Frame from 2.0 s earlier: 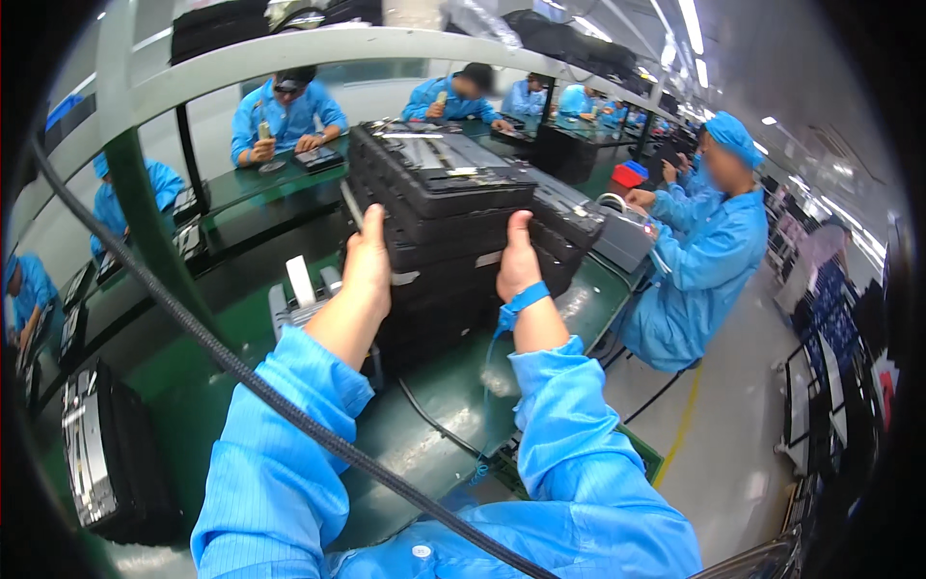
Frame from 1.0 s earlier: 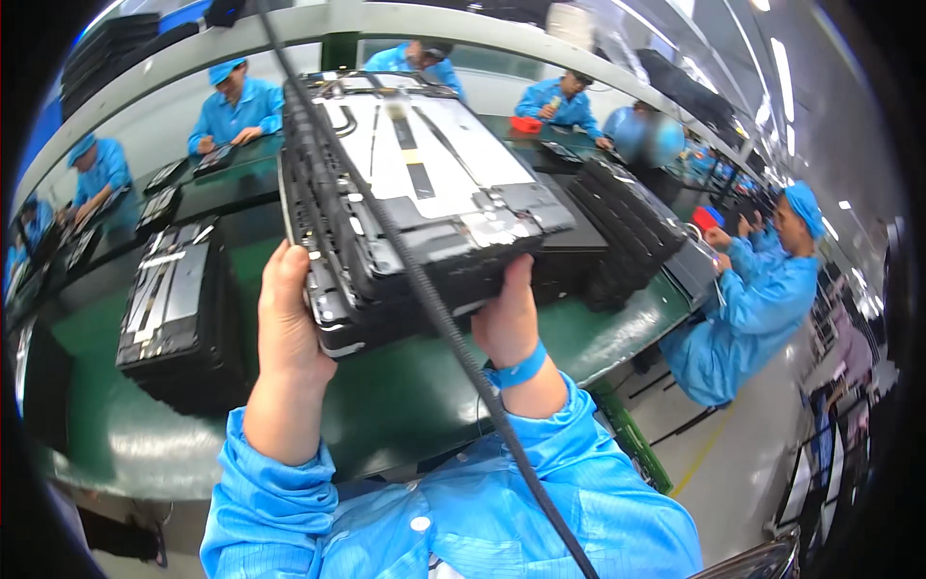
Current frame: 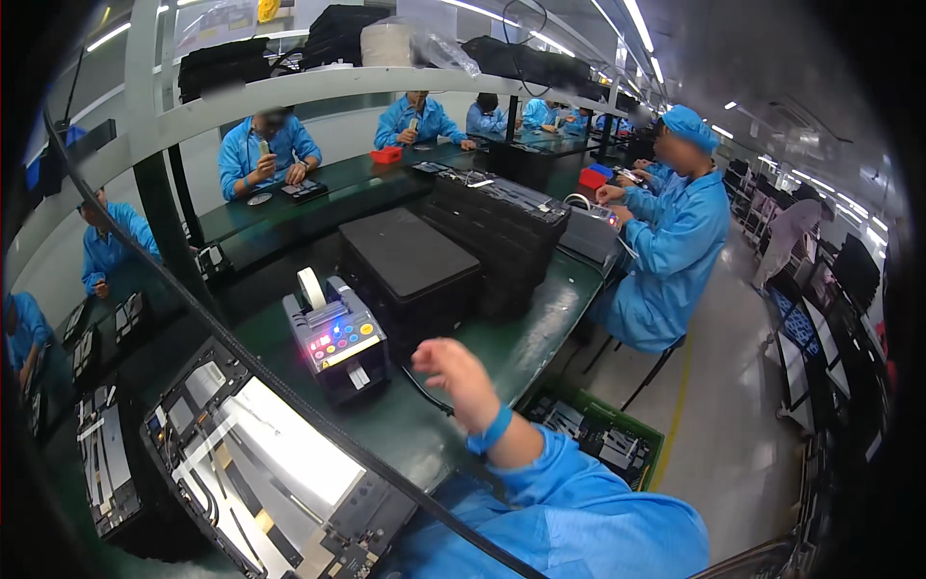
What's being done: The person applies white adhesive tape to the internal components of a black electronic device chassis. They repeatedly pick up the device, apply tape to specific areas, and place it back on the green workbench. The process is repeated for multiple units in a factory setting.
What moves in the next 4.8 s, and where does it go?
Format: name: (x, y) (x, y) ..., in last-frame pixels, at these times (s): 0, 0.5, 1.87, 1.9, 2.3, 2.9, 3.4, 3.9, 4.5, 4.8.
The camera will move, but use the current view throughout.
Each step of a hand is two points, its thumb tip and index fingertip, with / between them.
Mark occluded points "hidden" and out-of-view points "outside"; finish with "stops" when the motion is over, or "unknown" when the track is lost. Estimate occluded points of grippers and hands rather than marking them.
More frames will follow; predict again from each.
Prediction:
black tablet chassis with silver panel: (268, 470) (283, 473) (276, 523) (277, 524) (288, 519) (314, 497) (325, 476) (337, 490) (322, 489) (323, 490)
stack of tablet chassis with foam separators: (282, 499) (295, 494) (289, 536) (290, 536) (298, 529) (322, 511) (332, 492) (344, 503) (333, 503) (333, 504)
black foam sheet: (407, 252) (407, 252) (340, 484) (337, 486) (332, 479) hidden hidden hidden hidden hidden
left hand: (242, 488)/(272, 466) (254, 490)/(283, 473) (255, 514)/(280, 496) (255, 515)/(279, 497) (252, 514)/(276, 497) (248, 513)/(271, 498) stops
right hand: (438, 350)/(417, 349) (426, 284)/(411, 313) (379, 511)/(377, 496) (370, 501)/(364, 481) (363, 490)/(343, 464) (379, 482)/(349, 471) (364, 437)/(332, 441) (362, 437)/(331, 464) (346, 426)/(316, 449) (350, 432)/(319, 456)

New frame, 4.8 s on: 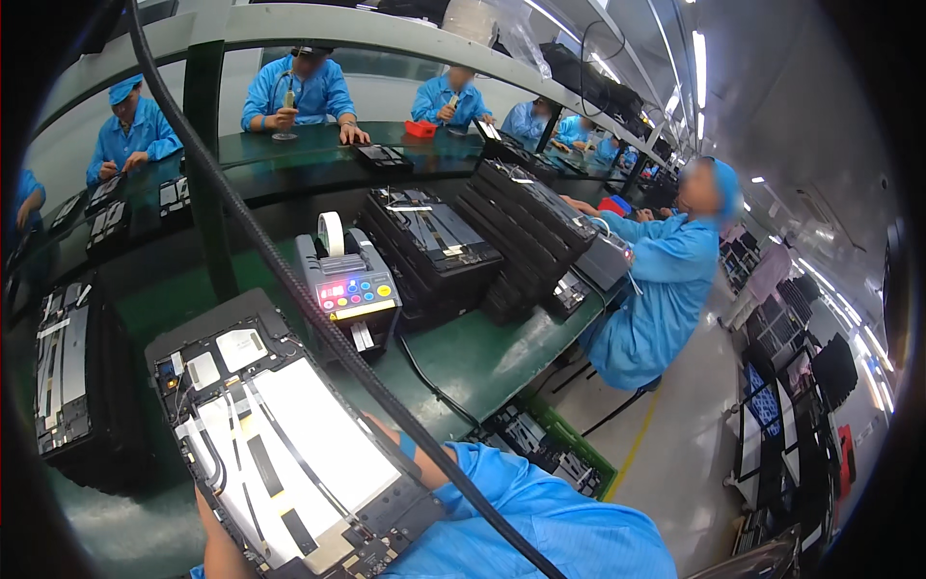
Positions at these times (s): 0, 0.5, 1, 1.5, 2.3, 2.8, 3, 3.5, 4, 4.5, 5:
black tablet chassis with silver panel: (282, 449) (286, 452) (324, 432) (315, 445) (270, 450) (270, 450) (270, 450) (270, 450) (262, 433) (267, 431) (272, 431)
stack of tablet chassis with foam separators: (289, 466) (293, 468) (335, 449) (324, 458) (279, 456) stops
strip of white tape: (359, 337) (359, 337) (359, 337) (372, 339) (235, 389) (218, 430) (200, 385) (179, 304) (147, 337) (166, 321) (200, 372)
strip of white tape: (366, 336) (366, 336) (366, 336) (376, 337) hidden hidden hidden (183, 295) (145, 318) (162, 303) (174, 310)
left hand: (199, 461)/(221, 447) (202, 487)/(213, 467) (214, 470)/(224, 434) (205, 466)/(211, 440) (227, 458)/(205, 458) (230, 458)/(210, 449) (209, 436)/(198, 400) (188, 398)/(175, 381) (206, 417)/(195, 399) (201, 411)/(206, 382) (200, 410)/(213, 385)
right hand: (328, 395)/(289, 413) (341, 423)/(304, 435) (365, 463)/(347, 455) (379, 327)/(370, 346) (261, 426)/(270, 417) (248, 439)/(248, 416) (261, 404)/(269, 387) (225, 362)/(197, 310) (197, 355)/(169, 327) (210, 354)/(199, 326) (211, 353)/(209, 326)

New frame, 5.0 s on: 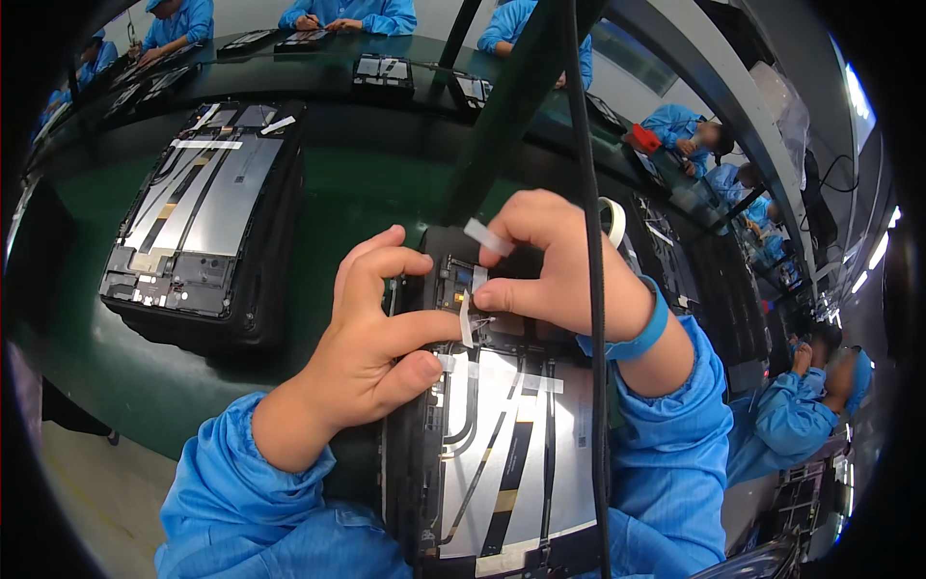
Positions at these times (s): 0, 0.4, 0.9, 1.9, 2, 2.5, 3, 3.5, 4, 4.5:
strip of white tape: (466, 321) (469, 322) (479, 317) (479, 298) stops
strip of white tape: (488, 237) (481, 266) (479, 269) hidden hidden (638, 331) (609, 285) (586, 253) (579, 354) (579, 348)
left hand: (445, 370)/(452, 332) (446, 368)/(455, 333) (448, 368)/(455, 333) (451, 392)/(445, 315) (482, 436)/(477, 356) (629, 342)/(621, 315) (588, 348)/(606, 299) (541, 385)/(578, 350) (537, 376)/(560, 337) (560, 340)/(542, 323)
right hand: (481, 301)/(493, 267) (475, 304)/(478, 290) (482, 294)/(488, 296) (515, 396)/(492, 359) (511, 423)/(501, 398) (646, 345)/(647, 345) (640, 315)/(631, 319) (575, 327)/(579, 269) (590, 346)/(594, 340) (573, 344)/(589, 339)

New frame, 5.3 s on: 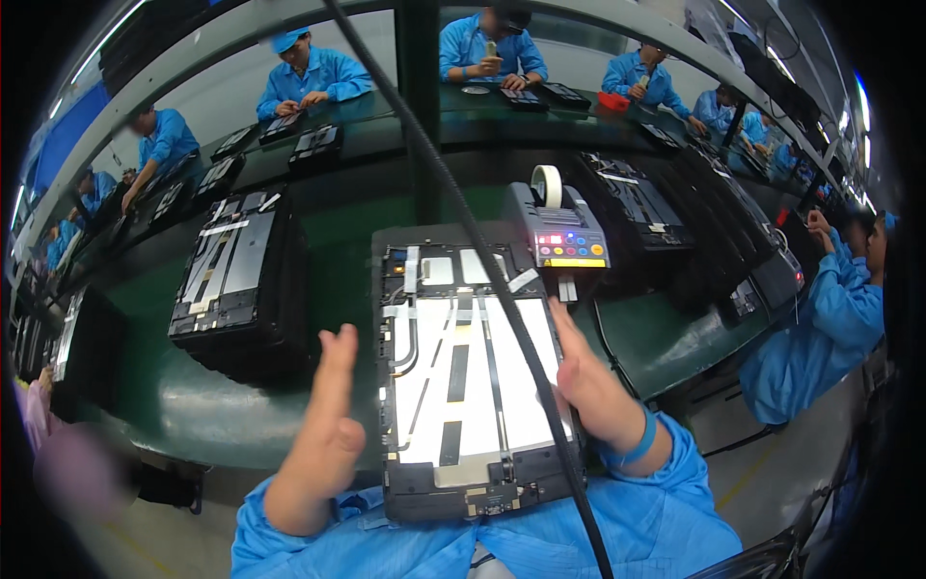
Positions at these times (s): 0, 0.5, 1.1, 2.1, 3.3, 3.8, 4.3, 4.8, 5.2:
black tablet chassis with silver panel: (466, 369) (315, 298) (280, 306) (322, 457) (343, 452) (344, 454) (341, 452) (357, 384) (424, 346)
strip of white tape: (411, 269) (248, 185) (167, 226) (220, 382) (275, 382) (283, 381) (277, 375) (284, 221) (368, 222)
strip of white tape: (522, 279) (389, 188) (365, 208) (435, 452) hidden hidden hidden hidden hidden
left hand: (361, 429)/(365, 334) (250, 393)/(228, 281) (231, 446)/(175, 331) (265, 571)/(176, 453) outside/(195, 450) (294, 575)/(192, 458) (288, 578)/(194, 444) (246, 489)/(228, 334) (333, 419)/(327, 300)
right hand: (558, 351)/(549, 299) (436, 354)/(432, 240) (427, 416)/(405, 291) (463, 466)/(437, 462) (500, 451)/(492, 436) (482, 440)/(497, 433) (475, 419)/(525, 373) (487, 290)/(487, 173) (494, 255)/(486, 198)

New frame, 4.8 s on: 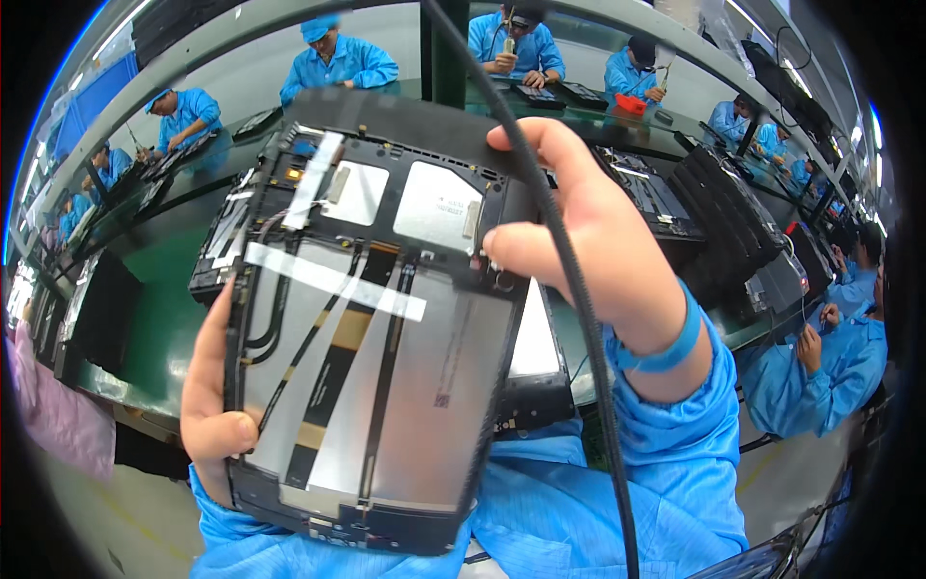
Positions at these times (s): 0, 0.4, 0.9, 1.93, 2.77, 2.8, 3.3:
black tablet chassis with silver panel: (373, 326) (437, 302) (446, 318) (451, 334) stops
strip of white tape: (313, 179) (394, 185) (404, 226) hidden hidden hidden hidden
left hand: (253, 424)/(248, 281) (348, 357)/(347, 256) (383, 360)/(368, 293) (466, 260)/(500, 241) (498, 243)/(487, 244) stops
right hand: (499, 241)/(501, 143) (504, 221)/(497, 174) (498, 245)/(488, 208) (505, 238)/(494, 226) (512, 251)/(495, 226) stops

